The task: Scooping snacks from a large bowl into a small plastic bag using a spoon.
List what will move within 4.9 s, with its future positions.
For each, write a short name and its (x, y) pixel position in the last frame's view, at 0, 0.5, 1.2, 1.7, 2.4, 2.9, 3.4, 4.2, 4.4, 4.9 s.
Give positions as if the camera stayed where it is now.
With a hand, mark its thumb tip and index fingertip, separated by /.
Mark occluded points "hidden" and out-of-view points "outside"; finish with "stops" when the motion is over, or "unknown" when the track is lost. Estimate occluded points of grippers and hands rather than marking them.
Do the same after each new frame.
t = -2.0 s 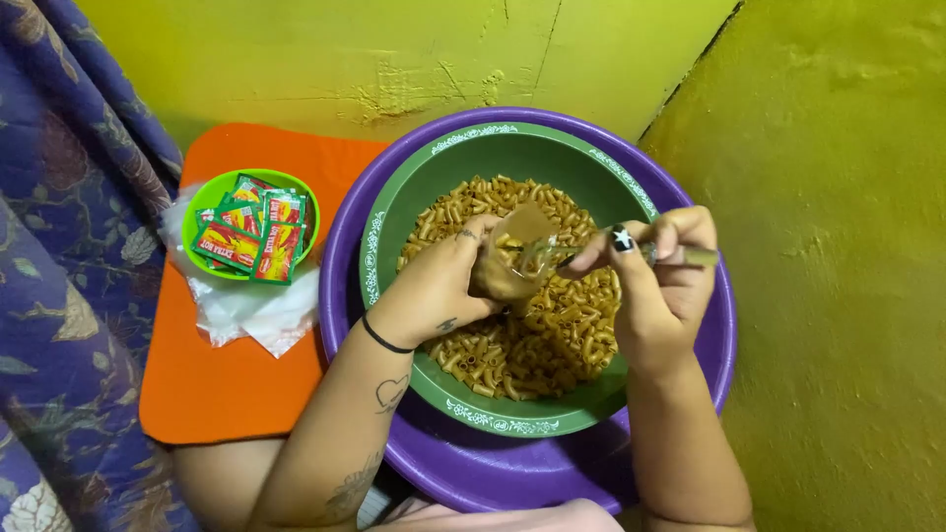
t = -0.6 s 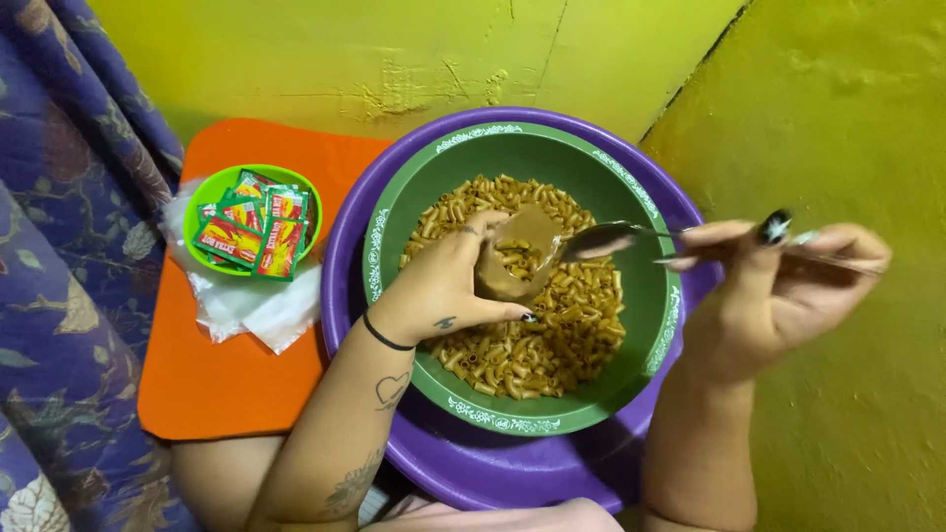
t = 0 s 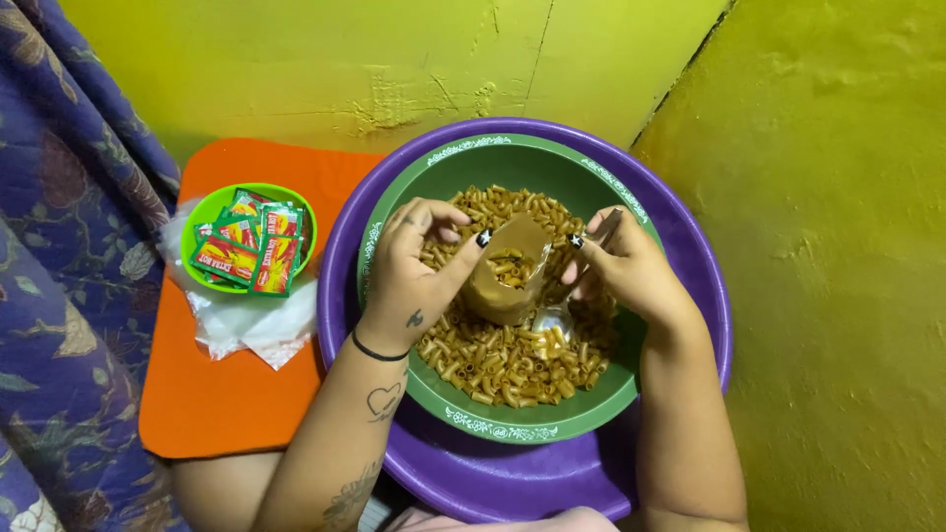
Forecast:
metal spoon: (578, 275) (650, 212) (595, 247) (591, 241) (574, 237) (569, 240) (623, 244) (600, 243) (617, 241) (644, 186)
left hand: (472, 243)/(464, 224) (489, 256)/(462, 268) (472, 242)/(469, 256) (474, 232)/(464, 267) (477, 239)/(466, 272) (477, 243)/(468, 272) (483, 256)/(465, 225) (489, 242)/(478, 225) (490, 241)/(468, 219) (481, 235)/(468, 228)
right hand: (584, 241)/(590, 233) (702, 151)/(720, 144) (613, 240)/(635, 214) (604, 224)/(641, 228) (588, 215)/(623, 222) (589, 221)/(621, 226) (646, 255)/(685, 241) (622, 225)/(628, 215) (656, 216)/(666, 205) (699, 146)/(721, 136)

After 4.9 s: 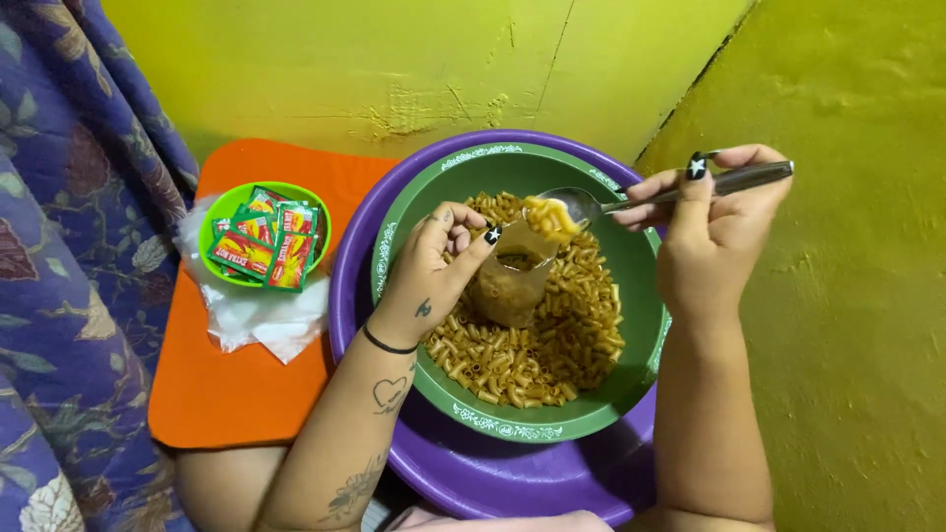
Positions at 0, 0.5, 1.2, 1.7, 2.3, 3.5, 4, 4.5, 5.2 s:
metal spoon: (653, 198) (579, 251) (588, 267) (617, 271) (626, 272) (600, 257) (662, 215) (609, 220) (589, 267)
left hand: (495, 240)/(482, 232) (486, 242)/(485, 224) (488, 252)/(482, 217) (486, 252)/(483, 216) (485, 241)/(477, 219) (523, 285)/(523, 271) (485, 240)/(474, 209) (488, 247)/(467, 261) (490, 250)/(479, 256)
right hand: (707, 162)/(728, 152) (600, 245)/(621, 242) (618, 260)/(646, 264) (635, 255)/(672, 257) (649, 260)/(682, 273) (621, 235)/(628, 224) (698, 173)/(719, 167) (630, 198)/(669, 195) (601, 258)/(631, 270)

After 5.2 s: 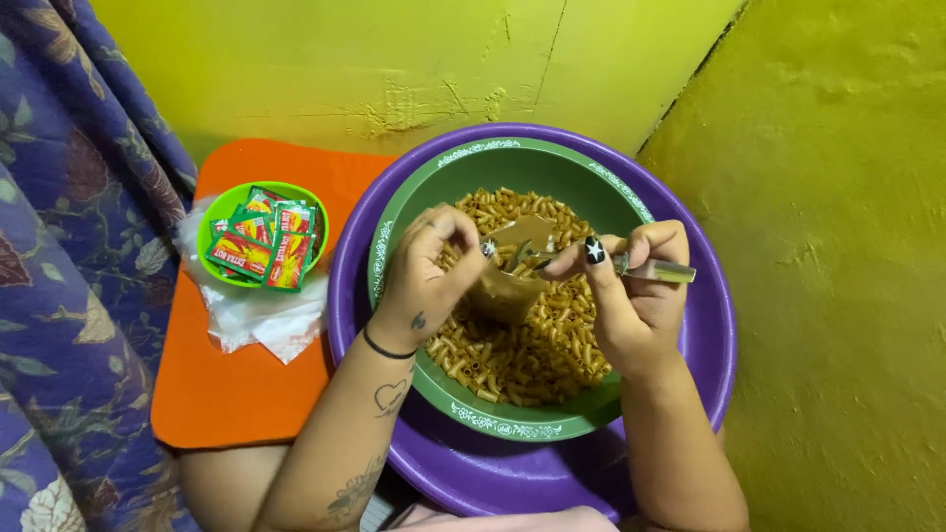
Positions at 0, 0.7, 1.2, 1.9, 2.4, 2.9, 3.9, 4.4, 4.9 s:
metal spoon: (588, 263) (590, 265) (609, 261) (614, 232) (639, 228) (643, 212) (592, 269) (610, 272) (683, 248)
left hand: (487, 247)/(476, 253) (506, 308)/(501, 207) (506, 309)/(507, 202) (531, 291)/(531, 286) (521, 328)/(489, 200) (508, 317)/(498, 209) (517, 311)/(511, 228) (496, 249)/(491, 209) (501, 262)/(505, 223)
right hand: (600, 254)/(632, 266) (605, 257)/(637, 266) (621, 251)/(655, 257) (641, 210)/(650, 197) (673, 202)/(695, 185) (669, 189)/(707, 187) (604, 262)/(636, 270) (620, 265)/(658, 278) (723, 240)/(767, 255)

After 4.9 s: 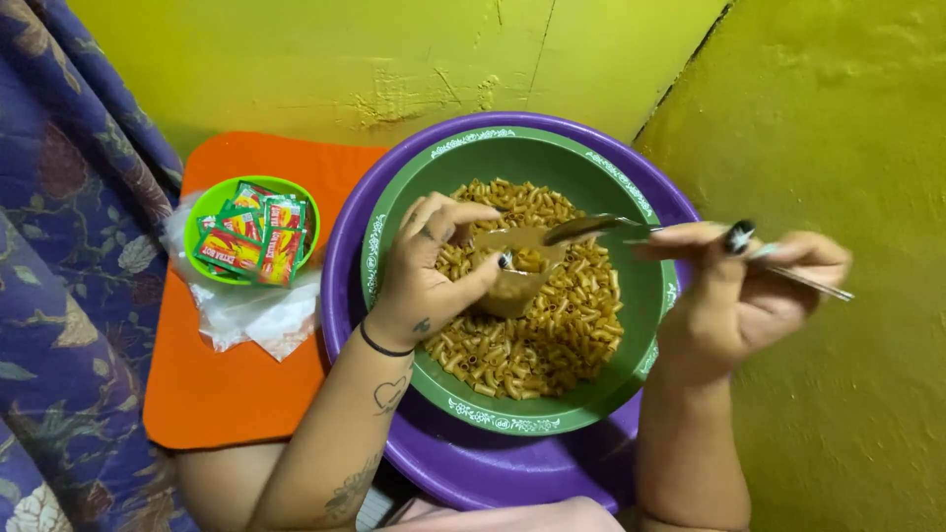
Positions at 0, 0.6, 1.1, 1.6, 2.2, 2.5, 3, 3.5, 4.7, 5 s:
metal spoon: (680, 241) (592, 258) (617, 231) (618, 238) (638, 219) (589, 261) (698, 216) (594, 240) (592, 258) (593, 274)
left hand: (493, 257)/(497, 217) (494, 239)/(474, 212) (511, 261)/(516, 245) (498, 261)/(501, 226) (506, 274)/(503, 268) (487, 254)/(510, 237) (489, 252)/(516, 230) (519, 283)/(514, 269) (484, 306)/(488, 203) (499, 296)/(490, 207)
right hand: (722, 231)/(767, 247) (606, 220)/(614, 206) (642, 203)/(652, 188) (648, 206)/(660, 187) (664, 201)/(700, 199) (597, 252)/(625, 240) (725, 191)/(751, 203) (613, 217)/(621, 203) (602, 248)/(621, 255) (603, 264)/(634, 278)

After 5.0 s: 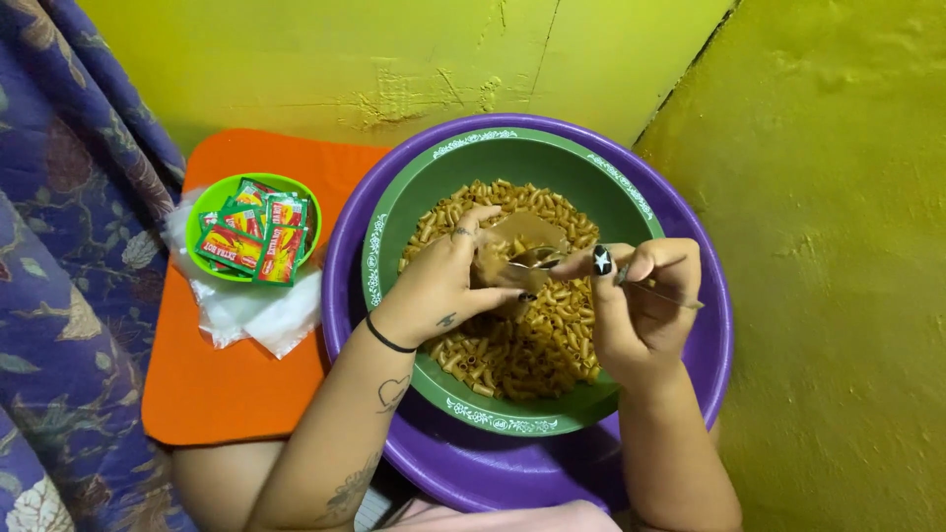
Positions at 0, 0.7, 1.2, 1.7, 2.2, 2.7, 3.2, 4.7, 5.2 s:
metal spoon: (597, 275) (646, 225) (628, 237) (633, 244) (606, 271) (596, 265) (606, 263) (633, 254) (652, 210)
left hand: (503, 296)/(495, 207) (520, 305)/(477, 187) (525, 310)/(486, 191) (520, 321)/(498, 219) (510, 264)/(499, 211) (495, 257)/(518, 231) (501, 318)/(501, 218) (520, 312)/(463, 183) (515, 308)/(492, 199)
right hand: (608, 266)/(638, 280) (667, 204)/(690, 195) (658, 204)/(672, 192) (664, 221)/(714, 208) (611, 261)/(637, 259) (603, 262)/(628, 251) (624, 270)/(642, 262) (658, 217)/(668, 195) (691, 180)/(710, 162)

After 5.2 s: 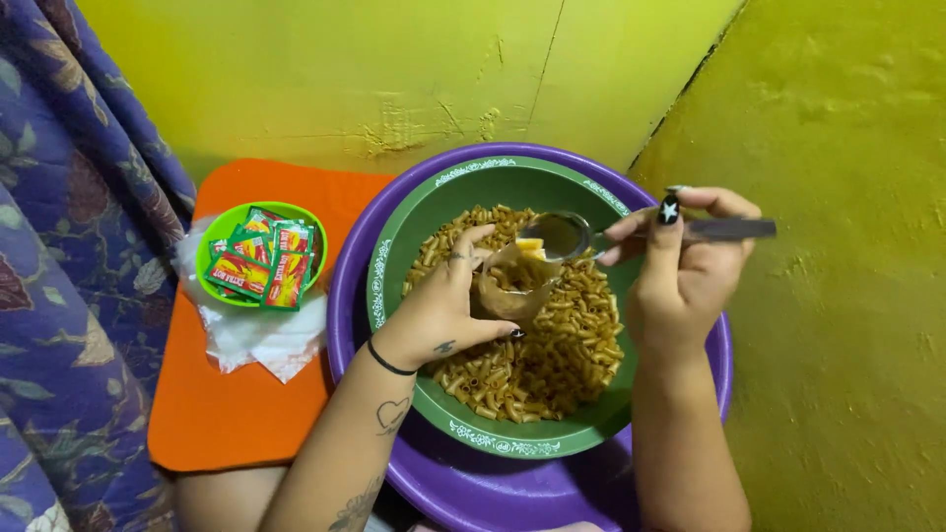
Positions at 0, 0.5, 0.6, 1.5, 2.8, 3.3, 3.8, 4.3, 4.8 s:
metal spoon: (639, 233) (588, 300) (577, 302) (588, 288) (641, 251) (629, 297) (597, 303) (584, 323) (584, 323)
small clear plastic snack bag: (516, 285) (512, 274) (516, 277) (516, 287) (523, 302) (523, 302) (537, 314) (526, 308) (510, 260)
large green bowl of snacks: (519, 307) (519, 307) (519, 307) (519, 307) (517, 305) (525, 333) (528, 347) stops
left hand: (512, 329)/(488, 224) (504, 318)/(490, 226) (508, 314)/(492, 226) (510, 296)/(507, 291) (467, 249)/(416, 209) (478, 281)/(421, 230) (529, 287)/(480, 304) (508, 282)/(465, 307) (480, 240)/(445, 268)
right hand: (673, 205)/(690, 188) (596, 300)/(607, 291) (573, 303)/(584, 293) (601, 263)/(606, 252) (666, 230)/(682, 224) (658, 275)/(670, 259) (593, 297)/(650, 228) (565, 297)/(554, 283) (556, 244)/(547, 226)

